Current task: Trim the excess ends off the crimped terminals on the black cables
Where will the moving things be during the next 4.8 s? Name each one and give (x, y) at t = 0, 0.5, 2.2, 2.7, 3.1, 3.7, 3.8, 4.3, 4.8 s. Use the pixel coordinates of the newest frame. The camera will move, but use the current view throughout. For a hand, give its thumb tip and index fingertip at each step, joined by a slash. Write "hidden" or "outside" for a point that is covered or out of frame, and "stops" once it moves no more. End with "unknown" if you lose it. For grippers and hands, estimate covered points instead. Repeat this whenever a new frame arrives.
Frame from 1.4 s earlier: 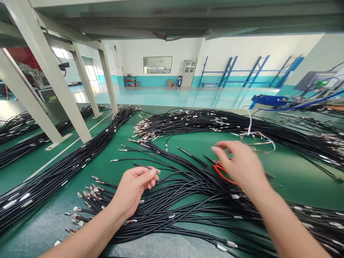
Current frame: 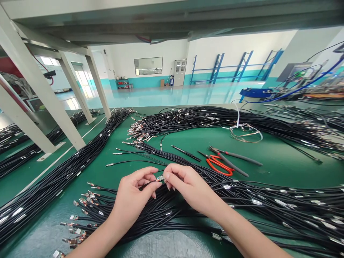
red-handled scissors: (217, 164) (217, 164) (217, 164) (217, 164) (217, 164) (212, 162) (211, 163) (196, 161) (175, 191)
black cable with crimped terminal: (161, 178) (160, 178) hidden hidden hidden (160, 179) (160, 180) (155, 186) (146, 192)
left hand: (161, 182)/(160, 172) (160, 180)/(160, 180) unknown

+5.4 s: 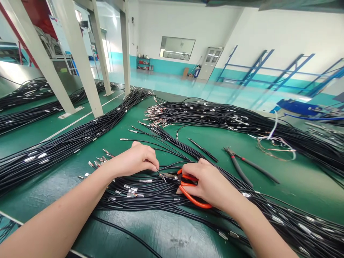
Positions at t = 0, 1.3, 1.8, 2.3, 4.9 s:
red-handled scissors: (185, 183) hidden hidden (208, 180) (215, 171)
right hand: (177, 189)/(191, 185) outside unknown

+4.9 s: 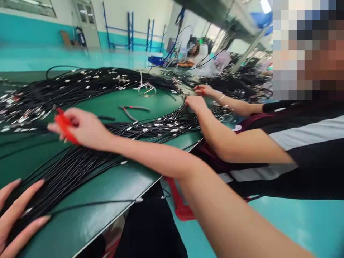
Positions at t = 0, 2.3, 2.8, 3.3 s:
red-handled scissors: (64, 125) (196, 150) (166, 130) (128, 105)
right hand: (50, 121)/(53, 120) (193, 139)/(198, 143) unknown

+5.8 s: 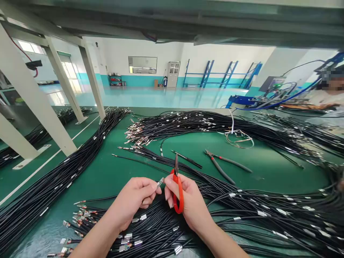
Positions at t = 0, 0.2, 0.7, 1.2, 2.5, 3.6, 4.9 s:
red-handled scissors: (177, 186) (177, 187) (179, 188) (179, 188) (180, 185) (177, 187) (162, 187)
left hand: (159, 184)/(162, 195) (165, 185)/(166, 197) (169, 192)/(166, 190) (168, 190)/(171, 192) (165, 190)/(165, 185) (161, 188)/(165, 187) (118, 179)/(131, 175)
right hand: (164, 177)/(166, 186) (165, 177)/(166, 187) (166, 178)/(164, 182) (166, 178)/(163, 182) (168, 178)/(167, 182) (166, 180)/(165, 183) (164, 189)/(161, 192)

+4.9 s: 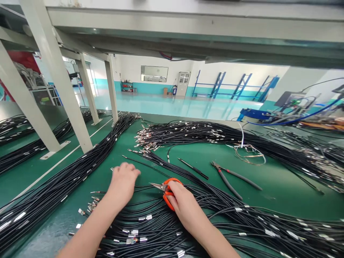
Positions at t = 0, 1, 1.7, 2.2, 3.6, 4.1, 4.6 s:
red-handled scissors: (168, 191) (175, 182) (192, 188) (190, 189) (174, 190) stops
black cable with crimped terminal: (145, 165) (135, 170) (175, 190) (170, 187) hidden hidden hidden
left hand: (128, 178)/(139, 176) (122, 163)/(122, 161) (175, 196)/(179, 197) (170, 186)/(170, 197) unknown
right hand: (170, 193)/(167, 196) (176, 183)/(172, 183) (178, 182)/(182, 183) (178, 180)/(180, 182) (175, 193)/(172, 191) (176, 194)/(172, 194) (176, 193)/(172, 194)

